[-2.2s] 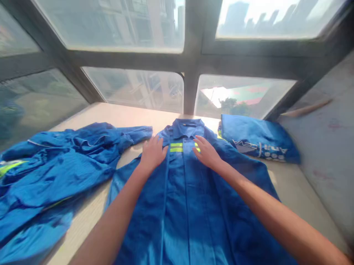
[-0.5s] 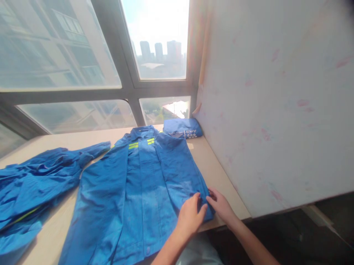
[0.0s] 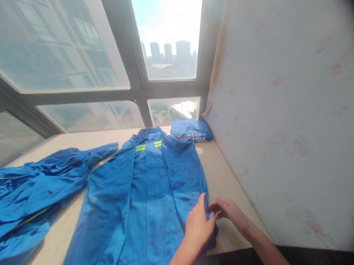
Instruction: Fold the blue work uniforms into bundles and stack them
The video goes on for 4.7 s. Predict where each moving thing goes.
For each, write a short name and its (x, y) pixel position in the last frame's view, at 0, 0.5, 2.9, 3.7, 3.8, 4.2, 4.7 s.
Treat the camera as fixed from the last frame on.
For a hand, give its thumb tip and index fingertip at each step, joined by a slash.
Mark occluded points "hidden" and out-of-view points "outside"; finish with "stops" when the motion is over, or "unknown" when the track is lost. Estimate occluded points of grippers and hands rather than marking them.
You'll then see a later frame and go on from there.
blue work jacket with yellow stripes: (147, 202) (151, 205) (141, 206) (142, 193) (141, 193) (138, 193) (138, 193)
left hand: (212, 215)/(204, 195) (205, 229)/(197, 203) (164, 226)/(164, 210) unknown
right hand: (215, 197)/(208, 207) (188, 147)/(187, 150) (159, 159)/(152, 158) (166, 144)/(165, 146) (165, 144)/(165, 145) (158, 151)/(160, 145) (156, 147)/(159, 141)

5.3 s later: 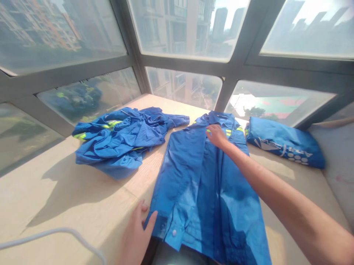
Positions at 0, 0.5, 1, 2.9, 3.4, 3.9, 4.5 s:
blue work jacket with yellow stripes: (207, 184) (204, 183) (215, 189) (218, 175) (222, 175) (222, 175) (227, 180)
left hand: (153, 211)/(144, 201) (157, 216)/(154, 210) (183, 247)/(187, 227) (217, 219)/(217, 200) (211, 212)/(218, 196) (209, 209)/(217, 195) (216, 221)/(215, 205)
right hand: (207, 132)/(206, 129) (177, 137)/(172, 133) (205, 130)/(199, 127) (197, 124)/(200, 121) (225, 138)/(223, 133) (230, 173)/(231, 161) (236, 224)/(228, 211)

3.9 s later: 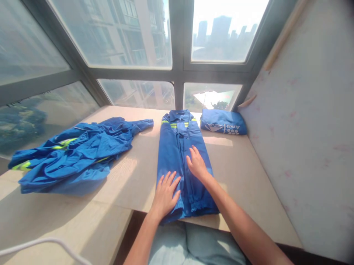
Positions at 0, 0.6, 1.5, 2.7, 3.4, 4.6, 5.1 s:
blue work jacket with yellow stripes: (183, 160) (184, 162) (187, 169) (189, 171) (186, 172) (187, 171) (187, 169)
left hand: (176, 190)/(181, 177) (180, 196)/(179, 185) (175, 186)/(180, 179) (161, 170)/(165, 172) (166, 169)/(166, 166) (157, 170)/(170, 167) (160, 172)/(171, 165)
right hand: (188, 157)/(188, 148) (194, 191)/(189, 186) (188, 220)/(185, 216) (189, 139)/(190, 139) (205, 159)/(206, 152) (214, 163)/(204, 163) (213, 163)/(203, 161)

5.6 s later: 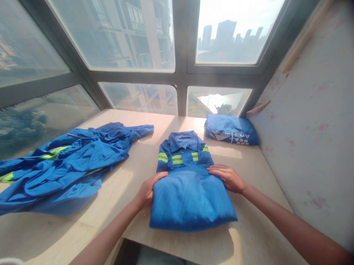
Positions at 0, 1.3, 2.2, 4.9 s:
blue work jacket with yellow stripes: (188, 184) (183, 157) (187, 167) (189, 194)
left hand: (160, 186)/(167, 176) (161, 163)/(158, 155) (177, 161)/(178, 152) unknown
right hand: (216, 178)/(208, 174) (203, 150)/(207, 143) (194, 155)/(194, 147) (230, 210)/(228, 200)

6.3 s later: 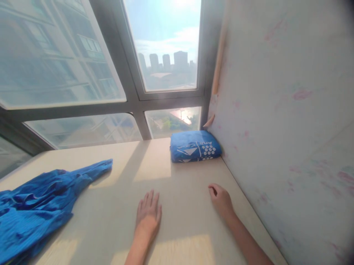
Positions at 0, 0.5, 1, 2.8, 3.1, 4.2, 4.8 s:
blue work jacket with yellow stripes: (30, 206) (30, 206) (30, 206) (148, 206) (158, 232) (159, 215) (163, 224)
left hand: (156, 207)/(158, 195) (160, 208)/(159, 196) (165, 231)/(160, 211) (174, 238)/(182, 209) (124, 209)/(130, 199) outside (134, 240)/(143, 223)
right hand: (212, 191)/(207, 191) (208, 190)/(211, 179) (208, 191)/(212, 181) unknown

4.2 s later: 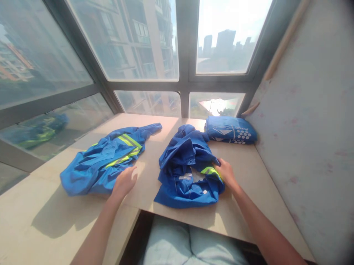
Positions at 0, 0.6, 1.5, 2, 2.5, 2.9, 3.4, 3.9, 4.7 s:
blue work jacket with yellow stripes: (189, 168) (194, 172) (190, 174) (192, 179) (197, 178) (198, 172) (199, 172) (192, 172) (184, 168)
left hand: (136, 174)/(137, 168) (179, 168)/(184, 162) (152, 177)/(153, 173) (195, 181)/(200, 165) (167, 173)/(165, 169) (195, 172)/(196, 161) (181, 174)/(180, 165) (160, 153)/(164, 153) (185, 188)/(185, 187)
right hand: (214, 163)/(213, 161) (210, 171)/(213, 158) (217, 165)/(214, 158) (200, 170)/(200, 160) (247, 168)/(256, 168) (212, 198)/(209, 178) (202, 197)/(204, 204) (182, 169)/(178, 166) (184, 160)/(180, 154)

